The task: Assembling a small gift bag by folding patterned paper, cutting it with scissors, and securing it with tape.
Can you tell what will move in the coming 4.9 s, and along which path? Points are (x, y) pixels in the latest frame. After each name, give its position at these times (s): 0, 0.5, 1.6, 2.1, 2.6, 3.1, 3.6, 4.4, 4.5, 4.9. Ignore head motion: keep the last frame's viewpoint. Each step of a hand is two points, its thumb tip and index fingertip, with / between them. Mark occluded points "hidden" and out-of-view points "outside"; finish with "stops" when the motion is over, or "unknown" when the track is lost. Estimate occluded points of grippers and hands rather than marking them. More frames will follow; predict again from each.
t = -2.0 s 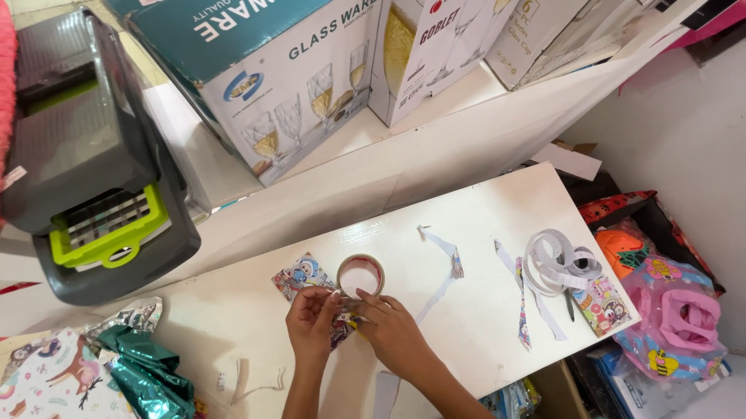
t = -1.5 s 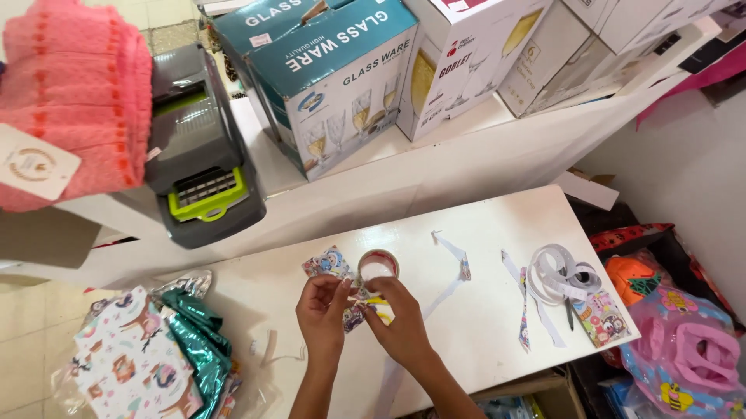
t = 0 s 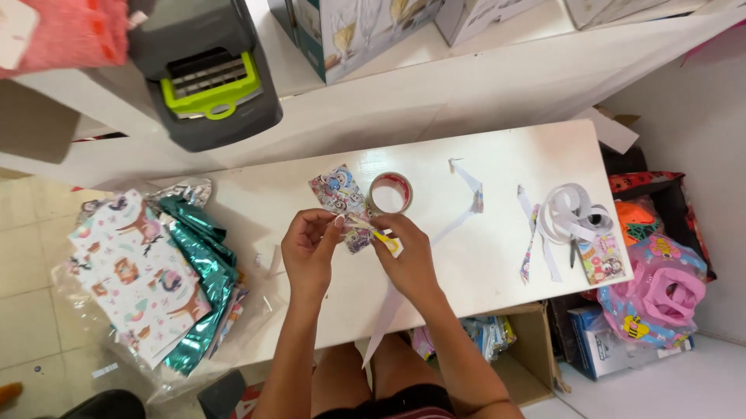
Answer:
yellow-handled scissors: (381, 236) (371, 209) (374, 195) stops
piece of clear tape: (356, 222) (355, 221) (356, 222) (359, 225) (360, 224) (360, 224) (360, 223) (346, 222) (341, 220) (336, 208)
left hand: (340, 219)/(332, 218) (340, 220)/(336, 220) (344, 223)/(341, 223) (350, 225)/(347, 224) (350, 223)/(347, 222) (350, 226)/(346, 220) (350, 223)/(347, 217) (348, 225)/(339, 218) (348, 224)/(333, 212) (344, 216)/(324, 200)
right hand: (373, 239)/(371, 219) (394, 211)/(391, 204) (383, 221)/(377, 213) (379, 232)/(371, 225) (368, 234)/(375, 223) (370, 236)/(377, 221) (368, 236)/(378, 221) (365, 236)/(375, 219) (366, 237)/(377, 218) (363, 232)/(357, 227)

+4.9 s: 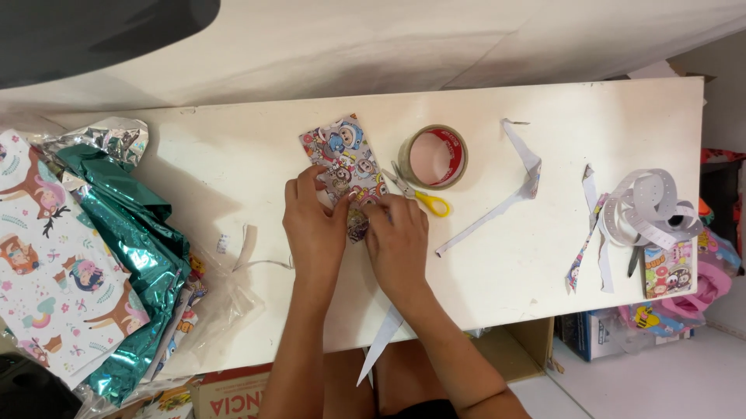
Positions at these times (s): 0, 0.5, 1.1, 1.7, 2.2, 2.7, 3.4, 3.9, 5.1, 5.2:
left hand: (349, 196)/(322, 170) (356, 210)/(360, 204) (361, 224)/(357, 203) (365, 229)/(355, 198) (352, 237)/(372, 206) (356, 239)/(372, 210) (365, 229)/(365, 213) (367, 225)/(361, 204) (361, 214)/(330, 181) (361, 214)/(333, 184)
right hand: (373, 219)/(367, 211) (377, 220)/(366, 193) (388, 208)/(372, 192) (380, 226)/(371, 209) (371, 236)/(363, 220) (375, 234)/(370, 222) (378, 218)/(367, 200) (377, 222)/(367, 191) (375, 226)/(379, 194) (380, 226)/(386, 191)

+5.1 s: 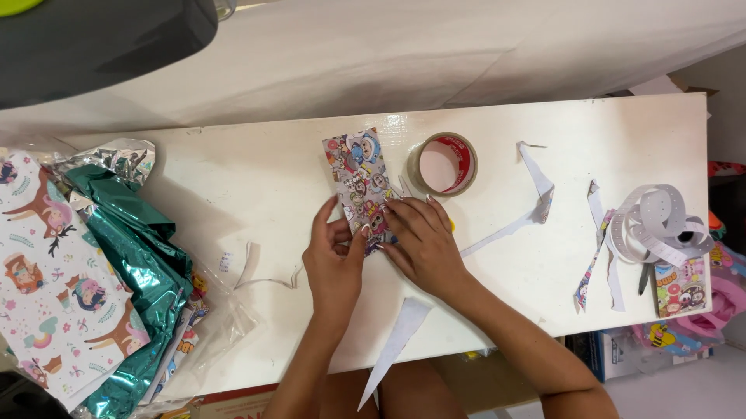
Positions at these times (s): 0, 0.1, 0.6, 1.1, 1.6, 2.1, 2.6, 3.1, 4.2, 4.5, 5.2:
cartoon-patterned paper bag: (361, 190) (361, 189) (372, 196) (385, 189) (394, 190) (389, 197) (369, 221) (362, 220) (391, 220) (388, 255) outside
yellow-handled scissors: (429, 209) (429, 209) (429, 209) (429, 209) (429, 209) (429, 209) (429, 209) (421, 218) (437, 233) (444, 259) outside
left hand: (364, 231)/(332, 198) (364, 231)/(336, 201) (376, 241)/(368, 216) (370, 248)/(367, 231) (370, 250)/(369, 231) (358, 247)/(360, 224) (354, 244)/(354, 231) (341, 244)/(339, 227) (387, 244)/(389, 237) (364, 280)/(367, 260) outside
right hand: (378, 243)/(381, 212) (382, 243)/(389, 209) (399, 247)/(424, 202) (399, 249)/(418, 216) (397, 252)/(412, 242) (390, 252)/(401, 249) (390, 255)/(395, 247) (427, 230)/(428, 218) (442, 247)/(444, 233) (436, 273)/(445, 260) outside

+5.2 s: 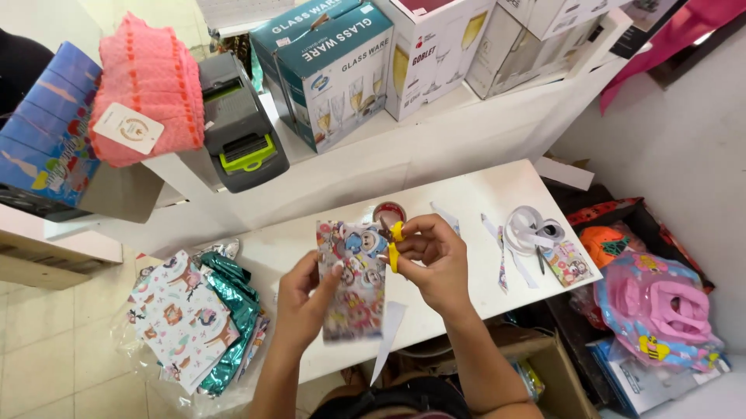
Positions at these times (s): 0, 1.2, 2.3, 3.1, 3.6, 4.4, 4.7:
cartoon-patterned paper bag: (352, 279) (346, 239) (313, 259) (321, 259) (267, 244) (279, 250) (280, 248)
yellow-handled scissors: (394, 242) (436, 248) (424, 235) (426, 231) (368, 300) (368, 293) (367, 289)
left hand: (338, 268)/(346, 267) (391, 244)/(393, 258) (350, 260)/(309, 236) (364, 251)/(373, 260) (313, 247)/(297, 231) (334, 256)/(317, 243) (338, 258)/(318, 246)
right hand: (394, 256)/(403, 235) (408, 249)/(445, 240) (382, 246)/(419, 211) (397, 244)/(427, 211) (363, 316)/(351, 268) (364, 315)/(348, 274) (365, 309)/(351, 277)

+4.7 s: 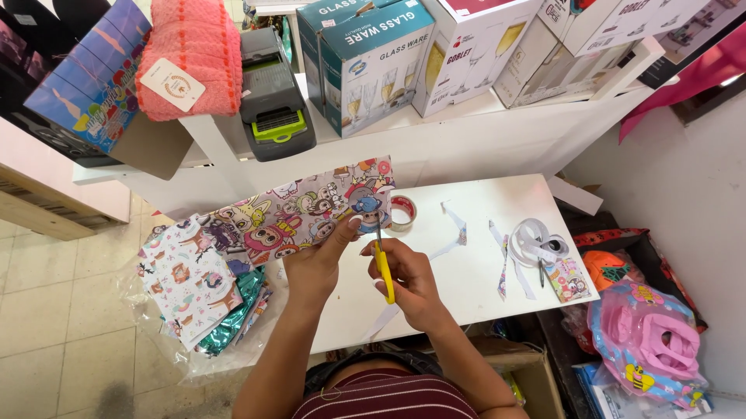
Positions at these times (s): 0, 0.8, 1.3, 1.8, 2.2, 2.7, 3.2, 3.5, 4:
cartoon-patterned paper bag: (303, 212) (304, 216) (302, 216) (325, 224) (326, 224) (330, 224) (334, 226) stops
yellow-handled scissors: (382, 260) (384, 264) (388, 272) (403, 265) (399, 264) (405, 261) (409, 254) (411, 248) (421, 233)
short patterned paper strip: hidden hidden hidden hidden hidden hidden hidden (429, 212) (355, 306)
left hand: (357, 229)/(339, 216) (356, 226)/(346, 220) (354, 237)/(339, 223) (376, 237)/(350, 215) (383, 233)/(371, 233) (390, 233)/(378, 237) (401, 224)/(385, 242) (405, 227)/(390, 237) (394, 235)/(381, 221)
right hand: (376, 280)/(366, 249) (373, 282)/(369, 263) (382, 292)/(366, 261) (394, 282)/(378, 252) (391, 276)/(385, 239) (393, 273)/(390, 240) (398, 267)/(394, 235) (399, 258)/(396, 235) (397, 250)/(409, 221)

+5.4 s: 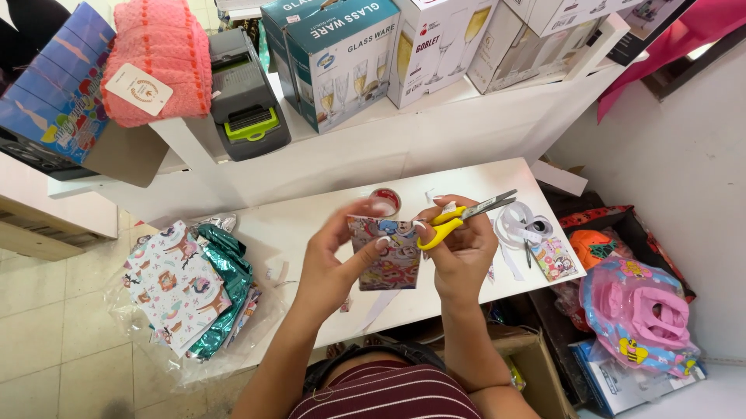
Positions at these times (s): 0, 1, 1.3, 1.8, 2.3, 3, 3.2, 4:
cartoon-patterned paper bag: (387, 253) (341, 252) (354, 254) (371, 243) (362, 240) (358, 244) (360, 241) (359, 227)
yellow-handled scissors: (459, 216) (388, 236) (406, 234) (411, 231) (386, 232) (370, 241) stops
left hand: (392, 244)/(375, 199) (335, 235)/(365, 200) (372, 256)/(378, 220) (362, 238)/(360, 214) (345, 247)/(337, 231) (344, 253)/(337, 235) (345, 249)/(335, 232) (364, 243)/(366, 234)
right hand: (416, 223)/(437, 201) (376, 250)/(391, 215) (378, 248)/(399, 216) (394, 248)/(410, 223) (377, 245)/(389, 230) (374, 255)/(375, 239) (379, 252)/(381, 237) (385, 252)/(374, 250)

